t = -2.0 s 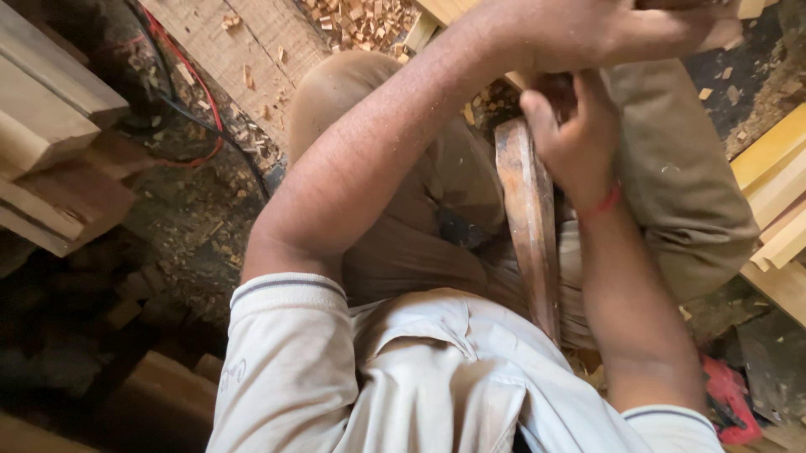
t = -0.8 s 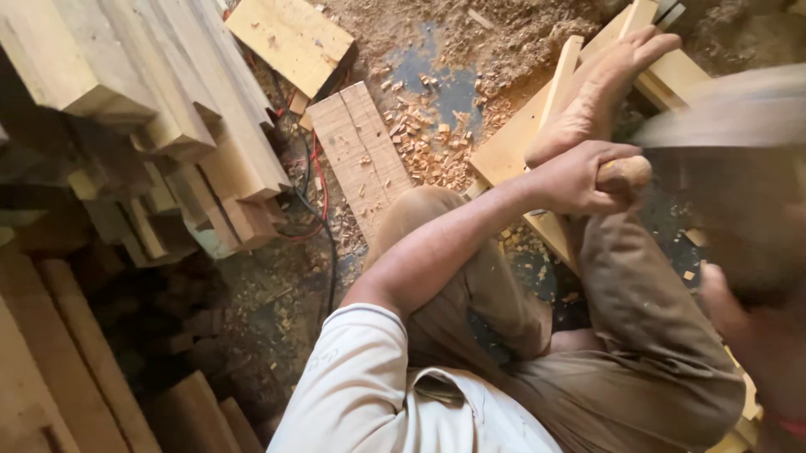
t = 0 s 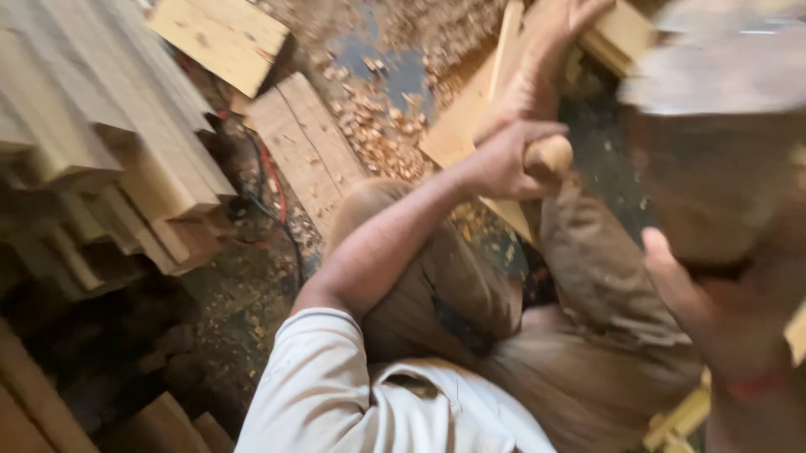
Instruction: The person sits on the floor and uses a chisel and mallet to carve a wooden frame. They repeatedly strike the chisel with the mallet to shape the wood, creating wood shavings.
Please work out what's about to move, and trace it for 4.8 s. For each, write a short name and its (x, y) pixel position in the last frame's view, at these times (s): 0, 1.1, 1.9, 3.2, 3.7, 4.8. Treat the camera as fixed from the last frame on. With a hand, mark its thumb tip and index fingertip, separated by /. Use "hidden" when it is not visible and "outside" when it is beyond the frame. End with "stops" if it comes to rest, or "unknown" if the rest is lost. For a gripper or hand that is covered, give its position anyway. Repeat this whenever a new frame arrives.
dark wooden paddle mallet: (718, 170) (681, 190) (690, 270) (615, 206) (607, 241) (707, 253)
wooden-handled chisel: (544, 157) (540, 148) (550, 143) (553, 153) (561, 151) (554, 148)
left hand: (556, 185)/(569, 143) (564, 177)/(560, 147) (572, 173)/(571, 128) (567, 179)/(572, 132) (571, 176)/(576, 135) (565, 172)/(564, 139)
right hand: (646, 243)/(720, 177) (621, 258)/(677, 212) (646, 264)/(694, 244) (582, 267)/(632, 219) (580, 301)/(609, 268) (649, 314)/(710, 279)

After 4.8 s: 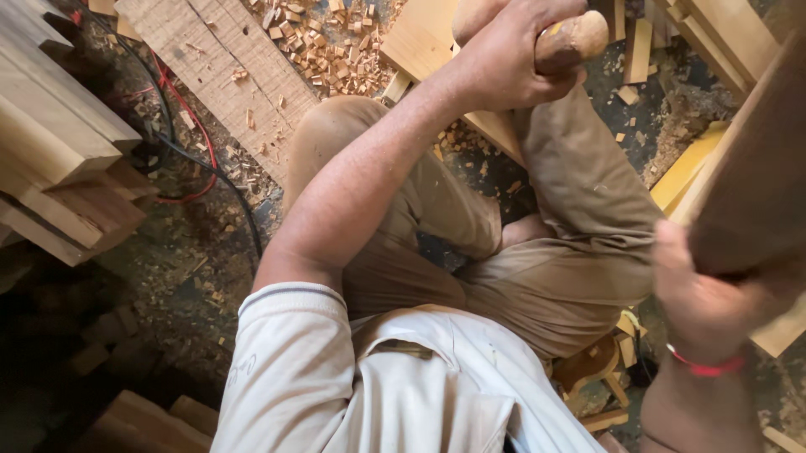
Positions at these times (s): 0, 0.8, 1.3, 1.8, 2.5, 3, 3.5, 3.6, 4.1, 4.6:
dark wooden paddle mallet: (756, 176) (700, 138) (736, 154) (730, 165) (729, 206) (675, 137) (658, 129) (707, 139) (768, 253) (658, 116)
wooden-handled chisel: (564, 44) (566, 52) (576, 55) (584, 48) (588, 45) (577, 46) (555, 48) (569, 39) (572, 47) (555, 40)
left hand: (575, 77)/(580, 30) (578, 88)/(592, 40) (572, 81)/(591, 36) (583, 81)/(596, 30) (594, 76)/(601, 39) (589, 74)/(587, 42) (576, 75)/(570, 33) (577, 75)/(568, 31) (574, 83)/(596, 20) (562, 74)/(580, 15)
right hand: (662, 241)/(740, 201) (626, 234)/(741, 186) (656, 254)/(774, 214) (656, 254)/(766, 229) (666, 256)/(713, 236) (650, 232)/(737, 190) (649, 223)/(727, 177) (670, 230)/(734, 202) (681, 244)/(737, 219) (639, 223)/(747, 169)

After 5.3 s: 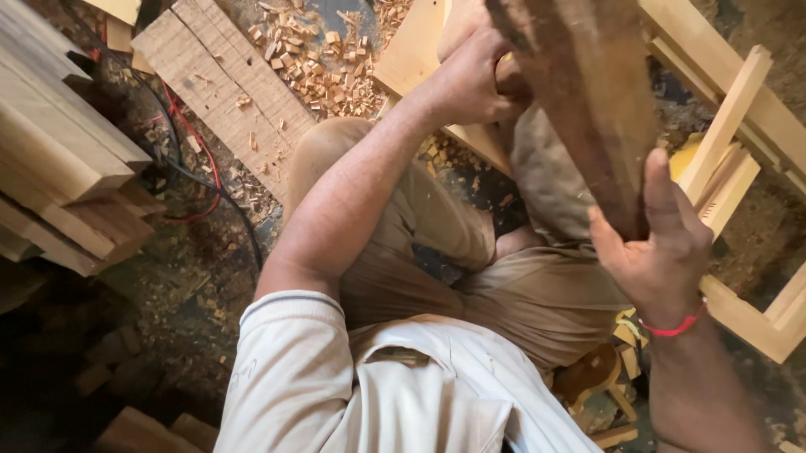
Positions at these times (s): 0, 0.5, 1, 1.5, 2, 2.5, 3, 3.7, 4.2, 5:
dark wooden paddle mallet: (594, 107) (530, 246) (507, 269) (477, 316) (477, 316) (477, 316) (477, 316) (477, 316) (479, 250) (669, 219)
wooden-handled chisel: (509, 73) (473, 60) (502, 172) (579, 228) (609, 319) (610, 332) (604, 312) (482, 197) (400, 87) (435, 94)
narrow pale wooden strip: hidden (460, 74) (460, 74) outside outside (438, 28) (439, 9) (429, 121) hidden hidden
left hand: (527, 94)/(539, 48) outside/(476, 13) (552, 119)/(535, 135) (476, 107)/(439, 90) (439, 96)/(402, 80) (444, 103)/(413, 92) (436, 89)/(428, 88) (490, 168)/(520, 141) (453, 109)/(421, 56) (484, 113)/(462, 89)
right hand: (596, 211)/(667, 152) (537, 320)/(556, 259) (514, 281)/(524, 239) (551, 284)/(542, 256) (570, 382)/(561, 336) (567, 393)/(561, 347) (564, 380)/(557, 335) (471, 273)/(457, 246) (455, 275)/(500, 212) (603, 290)/(667, 202)

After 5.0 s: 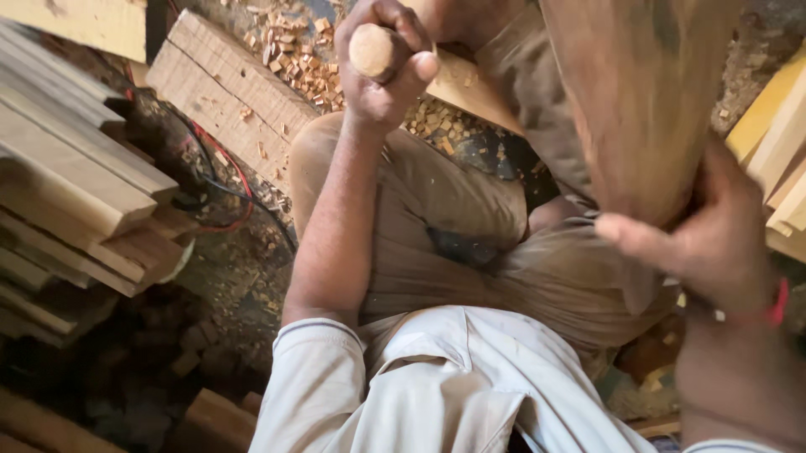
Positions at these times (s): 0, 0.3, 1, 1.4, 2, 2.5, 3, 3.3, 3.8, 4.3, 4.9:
dark wooden paddle mallet: (642, 126) (536, 54) (497, 125) (554, 114) (578, 27) (543, 9) (531, 16) (532, 23) (566, 12) (550, 22) (541, 17)
left hand: (431, 59)/(409, 39) (427, 61)/(406, 48) (419, 75)/(401, 59) (420, 70)/(403, 49) (403, 72)/(396, 48) (418, 46)/(424, 41) (424, 56)/(417, 52) (424, 57)/(421, 45) (401, 50)/(396, 27) (409, 55)/(403, 36) (427, 55)/(423, 48)
right hand: (596, 221)/(659, 106) (572, 127)/(632, 35) (573, 117)/(528, 98) (555, 122)/(512, 96) (656, 114)/(681, 33) (599, 74)/outside (607, 73)/(585, 15) (598, 77)/(556, 23) (638, 81)/outside (638, 96)/(658, 0) (621, 89)/outside

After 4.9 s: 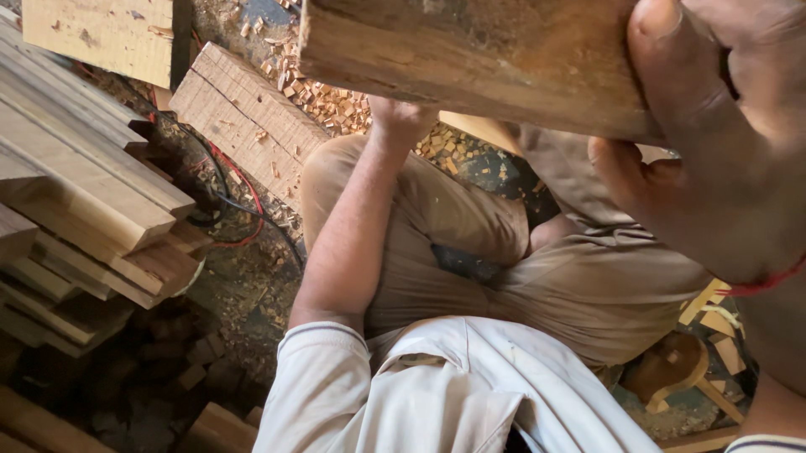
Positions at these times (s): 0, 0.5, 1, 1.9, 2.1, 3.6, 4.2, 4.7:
dark wooden paddle mallet: (529, 65) (513, 59) (531, 54) (460, 49) (488, 48) (552, 59) (543, 58) (552, 65)
left hand: (437, 81)/(433, 74) (436, 83)/(428, 85) (443, 87)/(438, 80) (431, 83)/(430, 72) (439, 86)/(441, 82) (452, 87)/(443, 79) (459, 84)/(451, 75) (454, 82)/(444, 79)
right hand: (614, 120)/(644, 24) (601, 104)/(549, 48) (604, 101)/(582, 44) (641, 155)/(630, 92) (617, 108)/(586, 46) (621, 110)/(611, 61) (604, 121)/(581, 59) (611, 113)/(573, 56)

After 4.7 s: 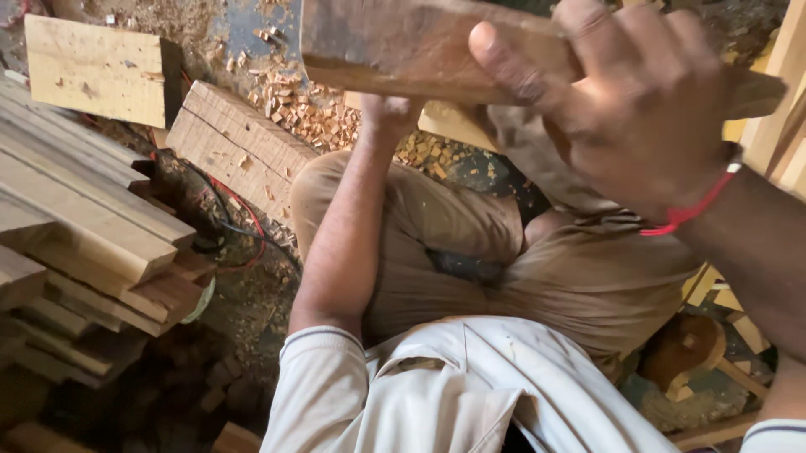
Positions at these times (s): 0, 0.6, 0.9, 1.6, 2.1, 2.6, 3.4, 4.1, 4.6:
dark wooden paddle mallet: (491, 57) (546, 139) (523, 249) (507, 235) stops
wooden-handled chisel: hidden (285, 66) (259, 74) (511, 182) (581, 111) (563, 121) (560, 124) (556, 122) (565, 119)
narrow pale wooden strip: hidden hidden (349, 89) (349, 89) (349, 89) (343, 35) (411, 151) (450, 113) (414, 74)
left hand: (424, 87)/(415, 85) (325, 39)/(312, 49) (287, 48)/(283, 58) (443, 103)/(447, 94) (369, 90)/(363, 68) (363, 43)/(349, 26) (392, 92)/(406, 87) (424, 96)/(407, 63) (460, 128)/(449, 129)
right hand: (545, 94)/(490, 44) (531, 230)/(547, 137) (508, 279)/(514, 223) (491, 267)/(484, 230) (537, 175)/(538, 143) (527, 178)/(526, 151) (533, 179)/(527, 160) (510, 203)/(524, 178) (510, 188)/(527, 171)

